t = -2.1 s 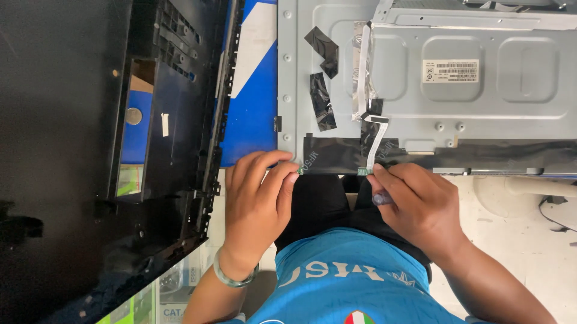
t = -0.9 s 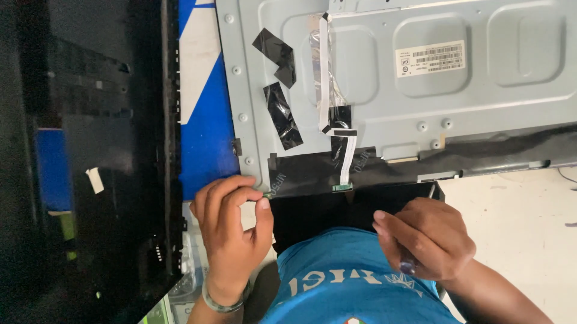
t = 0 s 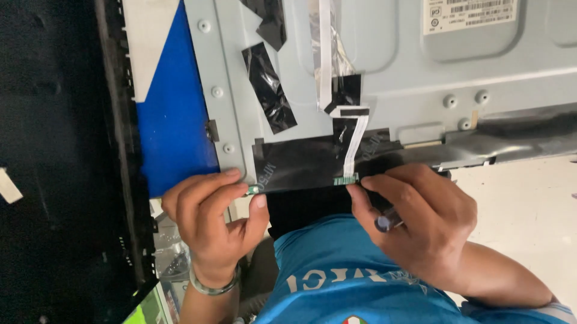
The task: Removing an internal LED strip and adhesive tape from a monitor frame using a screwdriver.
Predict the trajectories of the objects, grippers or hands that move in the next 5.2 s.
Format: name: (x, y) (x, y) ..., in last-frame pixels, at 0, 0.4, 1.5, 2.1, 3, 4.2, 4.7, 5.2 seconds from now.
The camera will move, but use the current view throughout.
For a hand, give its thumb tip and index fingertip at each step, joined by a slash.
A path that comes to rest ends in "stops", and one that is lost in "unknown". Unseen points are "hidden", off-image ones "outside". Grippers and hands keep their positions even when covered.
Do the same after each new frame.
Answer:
clear-handled screwdriver with red collar: (388, 221) (391, 201) (385, 203) (415, 216) (541, 200) outside outside outside
narrow green circuit strip with black tape: (302, 185) (307, 176) (302, 182) (303, 183) (304, 184) (299, 183) (307, 189) (315, 195)
left hand: (260, 195)/(244, 188) (257, 185)/(248, 180) (257, 190)/(245, 184) (260, 187)/(249, 181) (286, 208)/(250, 185) (296, 209)/(259, 186) unknown
right hand: (352, 182)/(371, 184) (349, 167)/(375, 169) (349, 174)/(377, 179) (397, 188)/(402, 191) (531, 174)/(515, 184) outside/(571, 192) outside outside/(571, 164)

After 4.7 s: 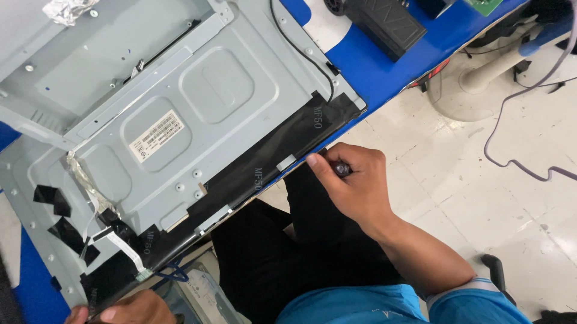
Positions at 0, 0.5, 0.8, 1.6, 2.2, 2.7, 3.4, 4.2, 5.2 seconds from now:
clear-handled screwdriver with red collar: (342, 168) (364, 151) (347, 184) (153, 284) (164, 287) (170, 283) (143, 276) (84, 247) (77, 253)
narrow green circuit strip with black tape: (121, 292) (119, 296) (143, 265) (103, 294) (116, 289) (129, 286) (115, 287) (107, 292) (106, 293)
right hand: (310, 154)/(328, 177) (336, 134)/(341, 159) (336, 198)/(345, 165) (156, 260)/(125, 271) (171, 267)/(146, 269) (175, 272)/(163, 268) (145, 284)/(135, 272) (53, 244)/(103, 227) (55, 266)/(96, 245)

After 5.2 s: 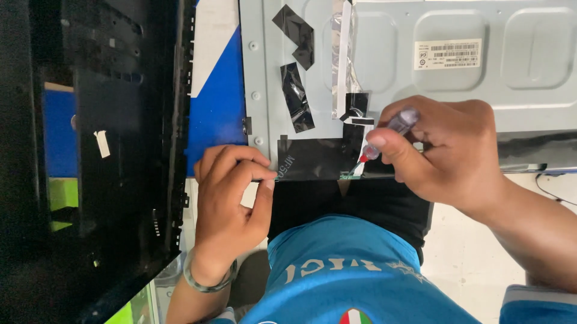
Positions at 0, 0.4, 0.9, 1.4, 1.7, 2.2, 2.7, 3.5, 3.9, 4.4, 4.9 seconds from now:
clear-handled screwdriver with red collar: (380, 140) (384, 143) (382, 153) (360, 181) (380, 129) (376, 128) (412, 182) (407, 184) (376, 215) (438, 199) (397, 142)
narrow green circuit strip with black tape: (314, 176) (326, 172) (326, 169) (330, 171) (332, 173) (329, 173) stops
left hand: (267, 180)/(271, 183) (339, 177)/(349, 177) (337, 171)/(341, 182) (351, 170)/(345, 174) (337, 173)/(349, 178) (338, 179)/(345, 179) (339, 175)/(345, 174) stops
right hand: (377, 144)/(379, 139) (373, 151)/(381, 135) (358, 173)/(378, 150) (343, 197)/(360, 166) (369, 122)/(386, 135) (362, 132)/(384, 138) (422, 187)/(425, 173) (407, 193)/(418, 166) (351, 238)/(376, 203) (456, 219)/(446, 184) (403, 133)/(397, 133)

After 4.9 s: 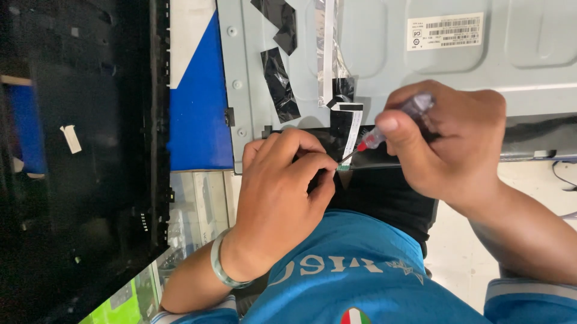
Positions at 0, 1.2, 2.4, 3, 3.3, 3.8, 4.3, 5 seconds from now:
clear-handled screwdriver with red collar: (383, 132) (379, 156) (451, 194) (383, 110) (371, 125) (379, 134) (388, 114) (392, 138)
left hand: (327, 167)/(330, 172) (326, 164)/(330, 169) (330, 154)/(332, 163) (332, 157)/(332, 167) (331, 160)/(334, 167) (335, 161)/(334, 170) (336, 158)/(333, 171) (319, 155)/(331, 170)
right hand: (387, 123)/(386, 123) (365, 170)/(376, 146) (497, 238)/(447, 183) (396, 74)/(387, 111) (366, 126)/(361, 127) (380, 141)/(371, 127) (396, 106)/(382, 106) (401, 135)/(383, 136)

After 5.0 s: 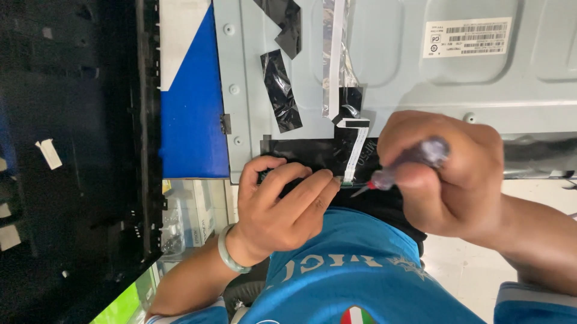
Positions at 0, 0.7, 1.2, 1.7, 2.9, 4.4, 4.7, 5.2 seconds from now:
clear-handled screwdriver with red collar: (397, 171) (348, 223) (346, 214) (347, 211) (394, 185) (245, 137) (230, 150) (229, 159)
narrow green circuit strip with black tape: (305, 181) (305, 180) (295, 180) (295, 182) (291, 185) (291, 186) (287, 188) (269, 187)
left hand: (317, 175)/(329, 188) (328, 174)/(326, 189) (254, 186)/(239, 188) (230, 184)/(250, 179) (240, 186)/(247, 184) (253, 192)/(242, 196) (252, 193)/(243, 196) (235, 190)/(235, 194)
right hand: (407, 174)/(387, 163) (353, 182)/(345, 185) (379, 182)/(351, 188) (346, 185)/(348, 191) (379, 203)/(367, 154) (229, 140)/(260, 138) (218, 168)/(245, 151) (221, 180)/(234, 161)

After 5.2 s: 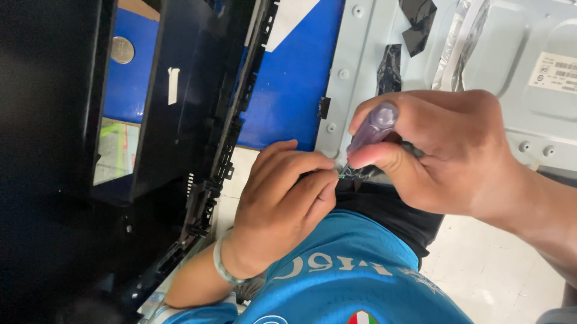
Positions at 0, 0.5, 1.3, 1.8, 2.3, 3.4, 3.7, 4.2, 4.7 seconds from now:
clear-handled screwdriver with red collar: (365, 140) (392, 83) (552, 178) (414, 236) (512, 282) (441, 244) (437, 244) (418, 245) (403, 240)
narrow green circuit strip with black tape: (374, 177) (383, 181) (385, 181) (380, 183) (388, 186) (379, 183) stops
left hand: (330, 174)/(331, 178) (325, 176)/(328, 177) (335, 179)/(342, 177) (333, 167)/(356, 176) (368, 188)/(391, 192) (335, 179)/(325, 172) (332, 179)/(327, 177) (333, 178)/(330, 176) (333, 171)/(337, 180)
right hand: (363, 158)/(356, 143) (398, 70)/(385, 90) outside (425, 185)/(425, 197) (509, 237)/(511, 226) (433, 198)/(442, 196) (436, 196)/(438, 196) (430, 191)/(415, 190) (420, 193)/(407, 188)

